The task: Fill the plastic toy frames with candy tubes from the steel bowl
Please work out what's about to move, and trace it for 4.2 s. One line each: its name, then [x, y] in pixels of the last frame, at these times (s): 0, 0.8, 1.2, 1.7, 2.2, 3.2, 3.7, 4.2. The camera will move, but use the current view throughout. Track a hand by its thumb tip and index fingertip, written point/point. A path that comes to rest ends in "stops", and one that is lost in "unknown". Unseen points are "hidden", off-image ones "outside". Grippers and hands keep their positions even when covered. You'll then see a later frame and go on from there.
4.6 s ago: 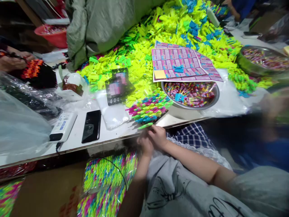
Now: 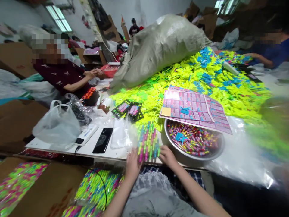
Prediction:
clear plastic bag: [126, 137] [117, 144] [157, 147] [191, 150] [188, 146] [179, 149] [168, 134] [147, 134]
left hand: [141, 160]/[141, 150] [97, 158]/[94, 149] [173, 202]/[182, 180] [137, 135]/[139, 130] [140, 130]/[141, 130] [142, 132]/[143, 130] [152, 173]/[150, 152] [145, 152]/[147, 144]
right hand: [159, 154]/[157, 157] [169, 164]/[164, 160] [180, 160]/[175, 154] [214, 158]/[213, 156] [207, 157]/[206, 155] [196, 155]/[192, 152] [173, 153]/[176, 149] [166, 136]/[165, 133]

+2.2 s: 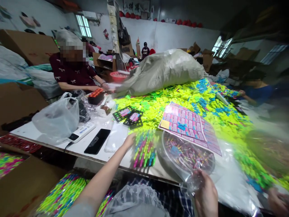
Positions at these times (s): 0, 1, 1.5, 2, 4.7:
clear plastic bag: [184, 160] [176, 160] [170, 141] [152, 138] [145, 124]
left hand: [139, 137]/[139, 137] [140, 139]/[142, 137] [153, 174]/[153, 154] [146, 155]/[149, 148] [133, 132]/[132, 130]
right hand: [201, 172]/[200, 170] [191, 168]/[188, 165] [173, 159]/[176, 157] [169, 142]/[168, 139] [159, 125]/[154, 121]

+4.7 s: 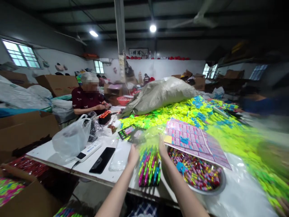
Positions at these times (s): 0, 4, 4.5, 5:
stack of colorful candy toys on black frames: [149, 165] hidden outside outside
clear plastic bag: [149, 137] hidden [184, 185] [183, 191]

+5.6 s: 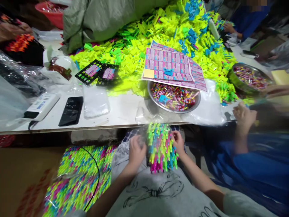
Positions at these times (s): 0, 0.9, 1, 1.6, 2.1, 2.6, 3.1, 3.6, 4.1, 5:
stack of colorful candy toys on black frames: [162, 148] [162, 148] [163, 148] [165, 146] [163, 147] [163, 144] [152, 145] [129, 95] [127, 113] [129, 111]
clear plastic bag: [156, 125] [156, 130] [156, 130] [160, 137] [159, 142] [159, 141] [150, 143] [129, 93] [127, 117] [129, 115]
left hand: [143, 143]/[141, 136] [146, 154]/[147, 157] [147, 157]/[147, 159] [142, 145]/[144, 147] [147, 138]/[146, 143] [149, 141]/[149, 145] [129, 138]/[129, 143] [100, 69]/[100, 79] [108, 131]/[108, 133] [110, 135]/[111, 136]
right hand: [171, 135]/[171, 135] [174, 145]/[174, 147] [174, 146]/[174, 149] [183, 145]/[184, 151] [176, 139]/[177, 143] [175, 134]/[174, 135] [171, 128]/[171, 132] [166, 84]/[165, 87] [143, 123]/[144, 120] [145, 113]/[146, 116]

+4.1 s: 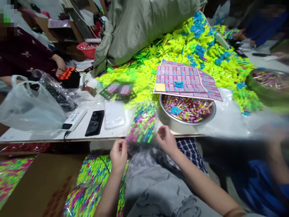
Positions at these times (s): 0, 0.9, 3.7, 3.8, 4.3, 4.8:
stack of colorful candy toys on black frames: [142, 124] [144, 122] [140, 129] [140, 128] [139, 114] [138, 101]
clear plastic bag: [142, 128] [144, 126] [140, 136] [140, 135] [136, 117] [135, 99]
left hand: [126, 141]/[125, 142] [128, 145]/[128, 146] [135, 150]/[128, 142] [135, 150]/[128, 142] [104, 111]/[104, 125] [106, 69]/[104, 85]
right hand: [157, 134]/[158, 131] [159, 124]/[160, 127] [154, 148]/[157, 149] [155, 145]/[157, 148] [168, 115]/[168, 127] [165, 94]/[156, 104]

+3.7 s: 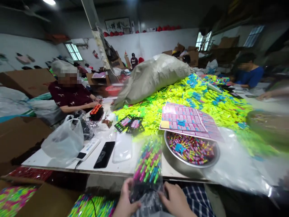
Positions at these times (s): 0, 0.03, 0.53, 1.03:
stack of colorful candy toys on black frames: [148, 164] [148, 163] [149, 151] [149, 141]
clear plastic bag: [147, 172] [148, 170] [147, 154] [148, 139]
left hand: [142, 189]/[135, 178] [142, 189]/[135, 178] [126, 146]/[123, 158] [132, 119]/[128, 128]
right hand: [161, 189]/[164, 192] [161, 186]/[164, 191] [172, 155]/[173, 167] [169, 137]/[163, 143]

